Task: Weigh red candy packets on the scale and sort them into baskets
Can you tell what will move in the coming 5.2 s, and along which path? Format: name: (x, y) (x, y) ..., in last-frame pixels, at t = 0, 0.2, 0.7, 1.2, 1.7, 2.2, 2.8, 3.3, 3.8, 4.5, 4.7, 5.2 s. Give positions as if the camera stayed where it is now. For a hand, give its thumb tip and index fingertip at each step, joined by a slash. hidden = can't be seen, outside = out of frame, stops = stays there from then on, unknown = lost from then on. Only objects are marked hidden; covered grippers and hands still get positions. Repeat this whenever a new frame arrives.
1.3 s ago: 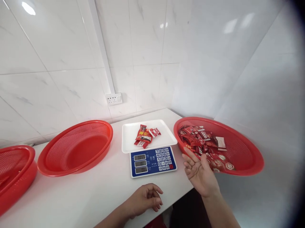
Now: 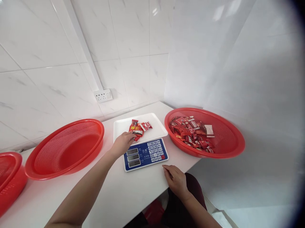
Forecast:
small red packet with white lettering: (135, 137) (127, 134) (84, 152) hidden hidden hidden hidden hidden hidden hidden (81, 160) (81, 160)
left hand: (133, 139)/(137, 138) (125, 134)/(129, 132) (114, 144)/(114, 139) (151, 195)/(156, 191) (151, 189)/(154, 185) (156, 189)/(156, 183) (154, 188)/(155, 183) (152, 187)/(154, 183) (151, 186)/(154, 184) (151, 190)/(154, 186) stops
right hand: (165, 170)/(161, 167) (165, 170)/(160, 167) (165, 170)/(160, 167) (165, 167)/(162, 166) (166, 169)/(163, 167) (166, 184)/(163, 178) stops

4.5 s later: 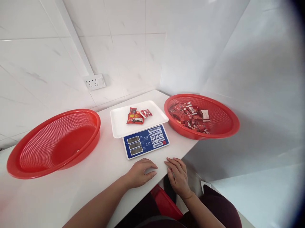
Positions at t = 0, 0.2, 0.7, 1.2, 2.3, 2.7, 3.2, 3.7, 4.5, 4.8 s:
red packet with round white motifs: hidden hidden hidden hidden hidden hidden hidden (155, 164) (147, 161) (132, 123)
left hand: (156, 173)/(159, 169) (156, 174)/(159, 170) (155, 174)/(159, 170) (155, 174)/(158, 171) (156, 171)/(159, 170) (156, 171)/(159, 170) (155, 170)/(158, 169) (151, 162)/(153, 164) (143, 154)/(144, 149) (130, 124)/(130, 119)
right hand: (169, 168)/(165, 162) (169, 169)/(165, 162) (169, 169)/(165, 163) (169, 169)/(165, 163) (184, 171)/(180, 165) (190, 163)/(187, 163) (209, 172)/(197, 168) (148, 168)/(142, 151) (148, 155)/(147, 162) (148, 161)/(143, 160)

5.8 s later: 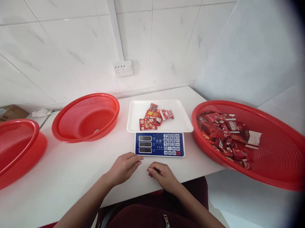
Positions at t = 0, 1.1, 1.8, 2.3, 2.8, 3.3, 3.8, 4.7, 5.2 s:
large red and yellow packet: (154, 116) (152, 114) (97, 127) (97, 128) (97, 128) hidden hidden hidden hidden
red and white candy packet: (167, 115) (167, 115) (167, 115) (167, 115) (161, 108) (133, 114) (109, 119) stops
left hand: (139, 162)/(144, 159) (155, 109)/(153, 107) (108, 106)/(105, 103) (173, 123)/(171, 108) (166, 111)/(159, 108) (115, 110)/(114, 99) (160, 176)/(166, 175) (158, 171)/(161, 170) (158, 170)/(162, 171)
right hand: (149, 168)/(149, 175) (150, 169)/(149, 175) (149, 170)/(150, 177) (149, 169)/(149, 174) (149, 169)/(148, 174) (149, 170)/(146, 174) (219, 128)/(214, 121) unknown

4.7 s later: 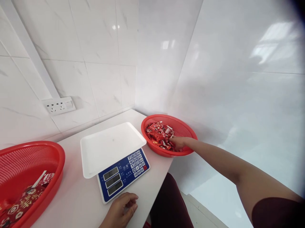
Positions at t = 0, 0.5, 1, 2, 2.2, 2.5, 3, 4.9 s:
handful of red and gold candy packets: hidden hidden (171, 145) (128, 134) (115, 142) (112, 143) (113, 142) (110, 144)

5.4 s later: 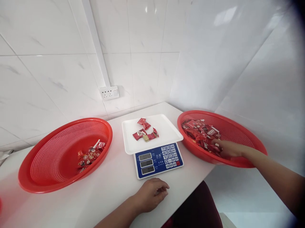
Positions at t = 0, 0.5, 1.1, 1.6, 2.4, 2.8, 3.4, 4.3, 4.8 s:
shiny red candy packet: hidden hidden (157, 121) (209, 125) (230, 137) (229, 140) (175, 133) (160, 130) (157, 130)
small red and white candy: hidden hidden hidden hidden hidden hidden hidden (169, 131) (175, 164)

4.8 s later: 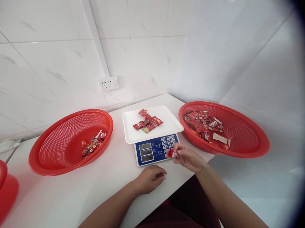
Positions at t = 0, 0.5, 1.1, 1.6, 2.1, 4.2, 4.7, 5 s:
small red and white candy: (173, 153) (181, 180) (185, 185) (185, 186) (183, 183) (181, 181) stops
red plastic mesh basket: (72, 142) (72, 142) (72, 142) (72, 142) (72, 142) hidden (28, 227) (28, 227)
left hand: (164, 178)/(168, 175) (164, 175)/(166, 177) (150, 113)/(147, 111) (150, 117)/(146, 114) (157, 113)/(153, 113) unknown
right hand: (174, 151)/(175, 150) (171, 171)/(168, 171) (172, 174)/(169, 173) (173, 175)/(168, 174) (173, 173)/(168, 171) (171, 172)/(166, 170) stops

